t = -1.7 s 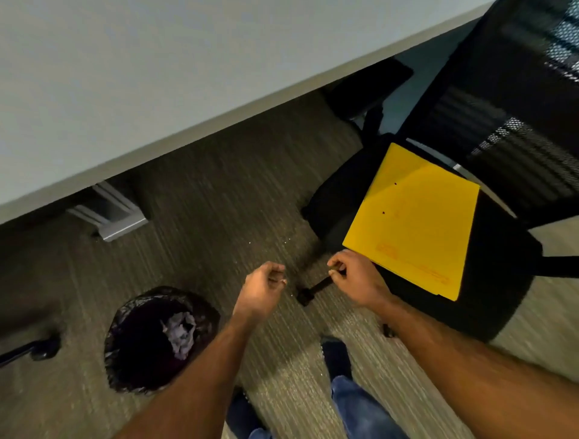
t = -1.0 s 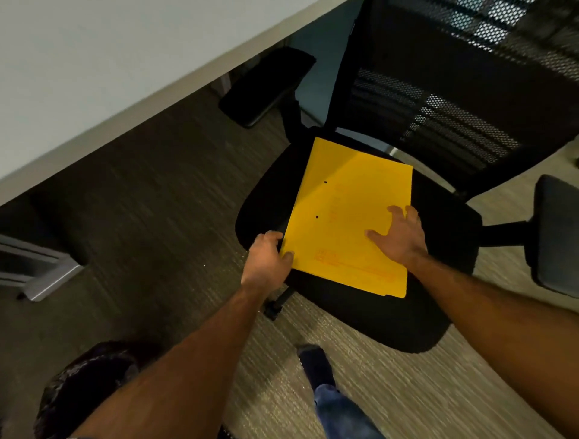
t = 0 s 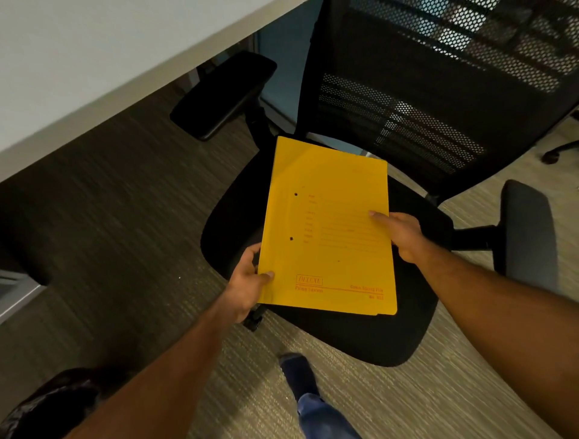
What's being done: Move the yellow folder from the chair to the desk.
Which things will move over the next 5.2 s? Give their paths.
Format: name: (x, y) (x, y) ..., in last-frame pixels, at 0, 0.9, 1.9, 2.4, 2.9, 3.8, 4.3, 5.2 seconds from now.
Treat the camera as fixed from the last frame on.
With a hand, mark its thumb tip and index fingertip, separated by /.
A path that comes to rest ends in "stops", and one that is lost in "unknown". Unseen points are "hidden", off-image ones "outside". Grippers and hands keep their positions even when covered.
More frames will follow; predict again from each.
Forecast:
yellow folder: (328, 226) (326, 198) (202, 133) outside hidden outside outside outside
left hand: (271, 273)/(267, 246) (239, 276)/(233, 240) (78, 345)/(33, 287) outside unknown
right hand: (368, 216)/(373, 216) (376, 188)/(374, 165) (283, 74)/(271, 50) outside outside outside outside outside

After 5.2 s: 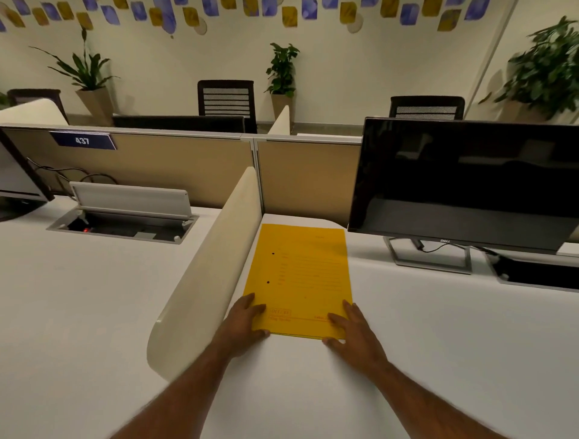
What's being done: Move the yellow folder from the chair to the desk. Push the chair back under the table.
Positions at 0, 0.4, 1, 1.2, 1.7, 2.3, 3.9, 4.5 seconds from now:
left hand: (270, 330)/(262, 303) (267, 322)/(263, 298) (270, 372)/(266, 346) (269, 420)/(266, 383) outside outside unknown
right hand: (323, 335)/(330, 311) (324, 334)/(328, 312) (362, 388)/(368, 361) outside/(393, 410) outside unknown

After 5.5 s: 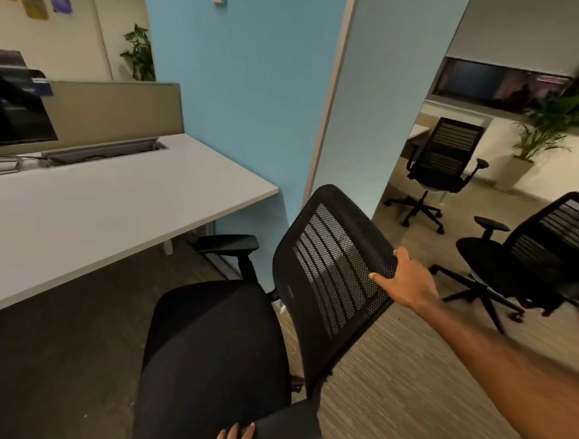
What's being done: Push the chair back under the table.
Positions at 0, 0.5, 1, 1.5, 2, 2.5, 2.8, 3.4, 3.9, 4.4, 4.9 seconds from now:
black mesh-back office chair: hidden hidden (287, 340) (278, 332) (262, 333) (217, 323) (217, 328) (193, 337) (186, 333) (169, 319) (154, 308)

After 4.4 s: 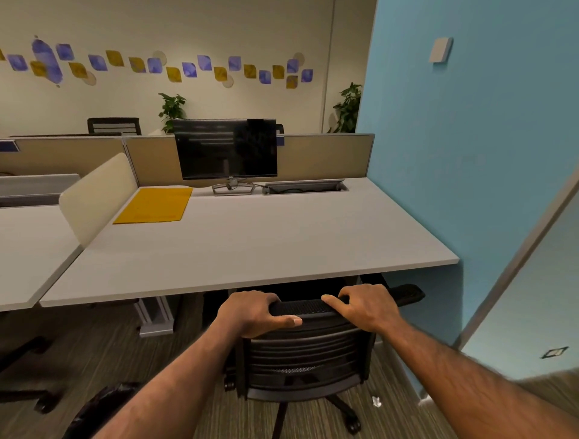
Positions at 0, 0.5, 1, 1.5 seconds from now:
black mesh-back office chair: (303, 348) (285, 316) (292, 296) (296, 297)
left hand: (301, 320)/(280, 308) (285, 280)/(275, 274) (289, 264)/(280, 254) (289, 266)/(277, 256)
right hand: (324, 295)/(341, 302) (307, 275)/(315, 267) (309, 257)/(312, 254) (308, 259)/(316, 256)

